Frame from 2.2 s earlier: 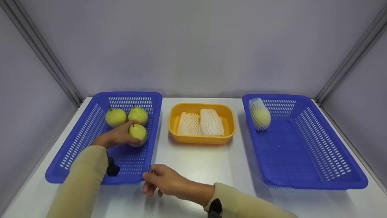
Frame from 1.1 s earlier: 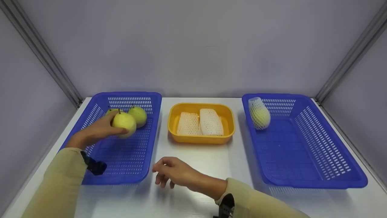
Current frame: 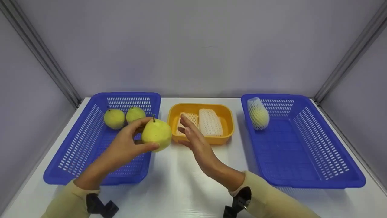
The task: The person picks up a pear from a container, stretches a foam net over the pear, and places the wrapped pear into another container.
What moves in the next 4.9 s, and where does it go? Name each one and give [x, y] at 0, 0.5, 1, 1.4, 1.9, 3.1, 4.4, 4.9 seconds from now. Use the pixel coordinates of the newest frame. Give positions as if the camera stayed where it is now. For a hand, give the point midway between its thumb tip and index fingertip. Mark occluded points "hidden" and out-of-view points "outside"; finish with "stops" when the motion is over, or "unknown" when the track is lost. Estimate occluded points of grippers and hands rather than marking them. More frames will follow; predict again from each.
yellow-green pear: [157, 135] [168, 140] [184, 154] [196, 167] [200, 171] [201, 166] stops
left hand: [157, 129] [168, 136] [182, 150] [194, 162] [198, 166] [198, 162] [186, 136] [192, 105]
right hand: [183, 121] [177, 130] [189, 149] [199, 161] [203, 167] [220, 146] [225, 137] [225, 137]

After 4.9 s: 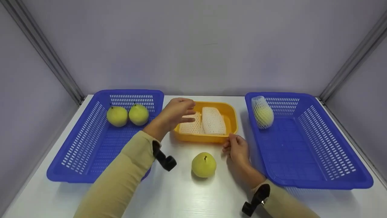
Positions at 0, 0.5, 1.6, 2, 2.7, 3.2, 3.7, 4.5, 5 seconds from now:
white foam net sleeve: [213, 121] [213, 121] [215, 120] [209, 111] [210, 102] [204, 118] [200, 145] [199, 157] [202, 147]
left hand: [195, 103] [199, 111] [209, 122] [202, 111] [204, 105] [200, 121] [196, 149] [196, 144] [191, 141]
right hand: [228, 136] [229, 136] [228, 136] [228, 136] [227, 138] [212, 143] [208, 146] [206, 150] [216, 148]

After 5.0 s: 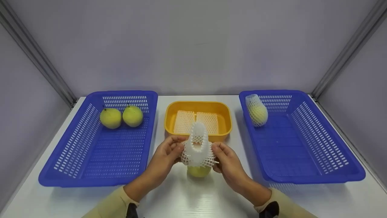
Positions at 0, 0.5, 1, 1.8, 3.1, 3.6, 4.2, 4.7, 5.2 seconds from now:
yellow-green pear: [198, 169] [198, 169] [198, 169] [199, 164] [200, 166] [199, 166] [200, 167] [200, 163] [202, 153]
white foam net sleeve: [198, 147] [200, 158] [200, 158] [200, 159] [200, 162] [199, 162] [200, 166] [200, 162] [202, 155]
left hand: [187, 141] [191, 154] [190, 156] [198, 161] [196, 163] [199, 158] [198, 162] [198, 157] [200, 147]
right hand: [211, 147] [212, 156] [214, 154] [204, 160] [203, 163] [206, 158] [204, 162] [204, 158] [209, 150]

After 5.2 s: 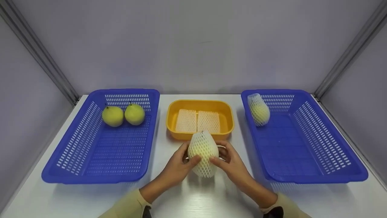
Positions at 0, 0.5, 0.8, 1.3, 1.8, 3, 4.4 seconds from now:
white foam net sleeve: [203, 154] [204, 149] stops
right hand: [210, 148] [215, 144] [218, 143] [215, 144] stops

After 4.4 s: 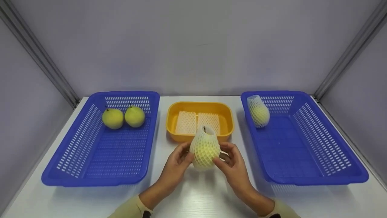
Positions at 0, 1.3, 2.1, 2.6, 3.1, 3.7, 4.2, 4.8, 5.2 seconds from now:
yellow-green pear: [205, 150] [205, 151] [204, 153] [205, 156] [205, 164] [207, 165] [219, 160] [256, 120] [273, 94]
white foam net sleeve: [205, 148] [205, 151] [205, 153] [205, 156] [205, 164] [207, 164] [219, 160] [257, 119] [273, 93]
left hand: [196, 145] [195, 147] [197, 147] [201, 151] [202, 164] [203, 162] [205, 148] [250, 167] [267, 171]
right hand: [215, 149] [214, 149] [213, 149] [209, 152] [210, 162] [210, 161] [223, 152] [260, 113] [275, 91]

